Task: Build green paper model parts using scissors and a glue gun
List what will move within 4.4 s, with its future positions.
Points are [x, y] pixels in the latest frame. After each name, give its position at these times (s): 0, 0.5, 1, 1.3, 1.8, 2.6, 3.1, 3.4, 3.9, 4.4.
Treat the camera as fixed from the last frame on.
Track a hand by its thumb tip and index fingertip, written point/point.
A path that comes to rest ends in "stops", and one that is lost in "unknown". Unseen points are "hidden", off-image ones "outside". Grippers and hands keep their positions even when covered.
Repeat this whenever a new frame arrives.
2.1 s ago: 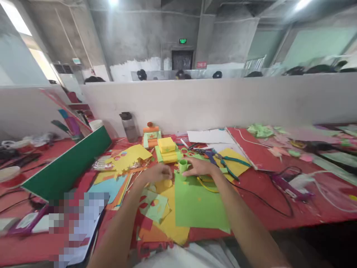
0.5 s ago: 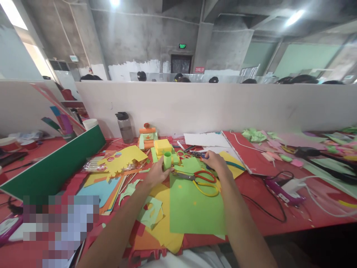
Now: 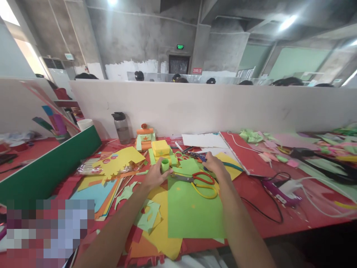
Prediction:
blue hot glue gun: [200, 157] [200, 140] [200, 138] [196, 147] [187, 157] [184, 160] [184, 159] [184, 159] [185, 158] [187, 157]
right hand: [203, 163]/[205, 159] [203, 148]/[204, 145] [202, 149]/[200, 147] [198, 151]/[195, 156] [187, 160]/[189, 163] [184, 164]/[189, 164] [183, 164]/[189, 164] [183, 164]/[190, 164] [184, 162]/[190, 163] [187, 160]/[192, 163]

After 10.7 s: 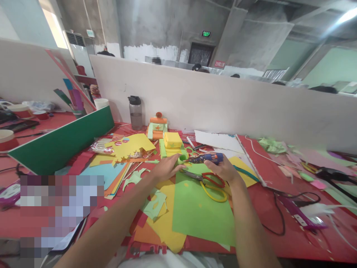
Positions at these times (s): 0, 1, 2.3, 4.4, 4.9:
green paper tube: [182, 160] [182, 160] [183, 160] [183, 162] [174, 146]
left hand: [185, 166]/[182, 158] [184, 166]/[181, 160] [184, 165]/[182, 160] [180, 169]/[181, 161] [171, 146]/[170, 146]
right hand: [202, 160]/[207, 164] [207, 158]/[213, 164] [208, 155]/[206, 163] [206, 171]/[211, 168] [172, 183]/[171, 181]

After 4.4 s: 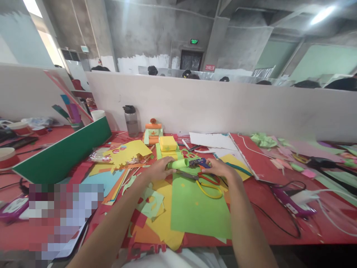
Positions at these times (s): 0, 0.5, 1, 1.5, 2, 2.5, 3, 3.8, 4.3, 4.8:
green paper tube: [178, 164] [168, 149] [160, 141] [164, 153] [172, 164] stops
small yellow paper circle: hidden hidden hidden [171, 178] [184, 154] [179, 156] [173, 161] stops
left hand: [176, 171]/[176, 163] [165, 149]/[164, 149] [165, 149]/[163, 147] [173, 159]/[171, 158] [183, 174]/[177, 171] [183, 176]/[176, 172] [183, 175]/[176, 172] [183, 175]/[176, 171] [183, 174]/[177, 171] [183, 174]/[179, 171]
right hand: [201, 171]/[206, 167] [168, 184]/[168, 183] [164, 196]/[166, 190] [169, 180]/[170, 179] [185, 153]/[185, 153] [181, 156]/[178, 157] [178, 161]/[172, 161] [179, 163]/[173, 163] stops

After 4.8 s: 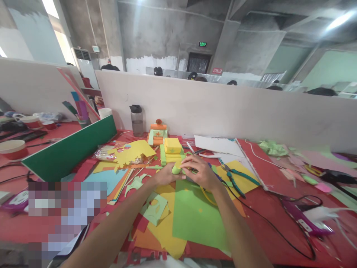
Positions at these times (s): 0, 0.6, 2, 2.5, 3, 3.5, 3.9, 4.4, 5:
right hand: [184, 168]/[179, 168] [183, 170]/[178, 161] [181, 173]/[174, 164] [182, 172]/[175, 166] [187, 168]/[181, 169] [186, 167]/[180, 164] [186, 167]/[180, 160] [186, 167]/[184, 169] [189, 163]/[190, 171]

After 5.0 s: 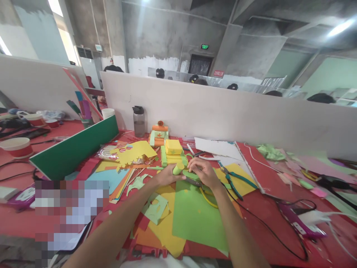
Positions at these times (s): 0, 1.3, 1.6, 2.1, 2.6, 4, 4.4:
left hand: [187, 179]/[182, 175] [188, 174]/[185, 170] [183, 172]/[179, 169] [175, 170]/[177, 164] [175, 173]/[179, 168] [173, 175]/[179, 167] [177, 176]/[180, 167]
right hand: [190, 165]/[191, 173] [183, 165]/[180, 162] [183, 164]/[181, 163] [184, 162]/[184, 161] [187, 162]/[185, 162] [184, 165]/[183, 163] [192, 157]/[188, 160]

